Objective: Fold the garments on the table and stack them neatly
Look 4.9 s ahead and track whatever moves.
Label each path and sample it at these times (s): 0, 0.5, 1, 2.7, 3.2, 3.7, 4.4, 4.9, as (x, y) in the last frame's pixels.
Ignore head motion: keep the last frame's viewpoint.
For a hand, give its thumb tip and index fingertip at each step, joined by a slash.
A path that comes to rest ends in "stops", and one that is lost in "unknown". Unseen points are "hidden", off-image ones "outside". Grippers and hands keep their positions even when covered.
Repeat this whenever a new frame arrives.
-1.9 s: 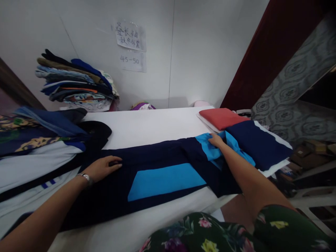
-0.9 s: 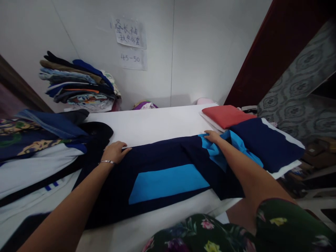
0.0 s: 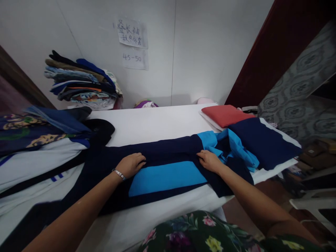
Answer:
right hand: (200, 158)/(196, 156) (235, 167)/(229, 160) (245, 178)/(243, 175) (203, 134)/(198, 135) (205, 137)/(203, 134) (201, 136)/(199, 134) (201, 133)/(201, 129) (203, 130)/(206, 131)

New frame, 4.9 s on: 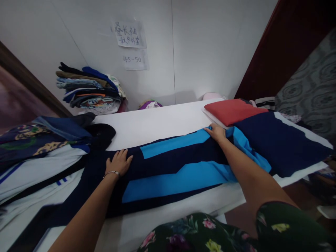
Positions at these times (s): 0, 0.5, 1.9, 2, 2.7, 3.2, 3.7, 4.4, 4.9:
left hand: (132, 155)/(128, 150) (134, 153)/(129, 146) (133, 152)/(129, 146) (132, 152)/(128, 145) (100, 170)/(102, 174) (105, 185)/(98, 182) (119, 170)/(109, 172) (108, 166)/(95, 158) (106, 169)/(92, 158)

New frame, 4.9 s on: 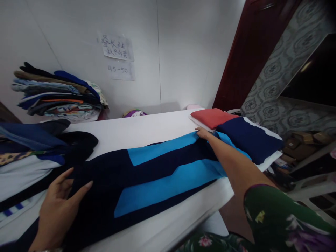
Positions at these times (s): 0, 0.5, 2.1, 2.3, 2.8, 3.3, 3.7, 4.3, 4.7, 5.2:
navy and turquoise hooded jacket: (159, 167) (158, 168) (157, 169) (156, 168) (158, 168) (155, 175) (152, 177) (159, 176) (157, 175) (156, 175)
right hand: (193, 130)/(194, 129) (195, 136)/(198, 138) (211, 146)/(208, 138) (230, 152)/(234, 140) (240, 130)/(239, 134) (176, 146)/(170, 140) (201, 160)/(196, 149) (196, 179)/(190, 161) (192, 190)/(185, 172) (184, 189)/(177, 174)

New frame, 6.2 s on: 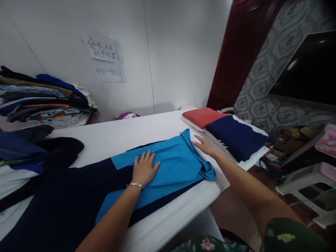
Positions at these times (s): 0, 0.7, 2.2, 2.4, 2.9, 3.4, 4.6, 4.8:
navy and turquoise hooded jacket: (141, 177) (142, 180) (142, 180) (142, 179) (163, 176) (163, 176) (174, 170) (174, 170)
right hand: (192, 142)/(193, 135) (184, 140)/(178, 137) (197, 151)/(194, 154) (192, 152)/(188, 154) (213, 151)/(211, 148) (177, 156)/(174, 144) (169, 164)/(166, 155) unknown

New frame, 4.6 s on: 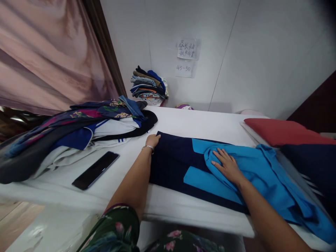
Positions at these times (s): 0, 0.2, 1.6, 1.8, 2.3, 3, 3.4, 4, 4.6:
navy and turquoise hooded jacket: (215, 170) (216, 170) (215, 171) (215, 172) (213, 171) (206, 164) stops
left hand: (161, 135)/(160, 139) (161, 135)/(161, 139) (157, 147)/(151, 145) (157, 145)/(154, 147) (163, 157)/(159, 153) (200, 152)/(199, 144) (206, 161)/(204, 150) (188, 147)/(183, 139) (216, 164)/(214, 150)

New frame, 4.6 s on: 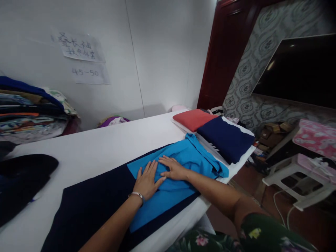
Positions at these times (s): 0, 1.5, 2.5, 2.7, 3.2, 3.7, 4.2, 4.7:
right hand: (160, 174)/(157, 160) (189, 142)/(187, 140) (224, 177)/(221, 164) (220, 175)/(216, 160) (218, 170)/(216, 167) (194, 151)/(194, 139) (182, 147)/(185, 141) (166, 172)/(164, 162)

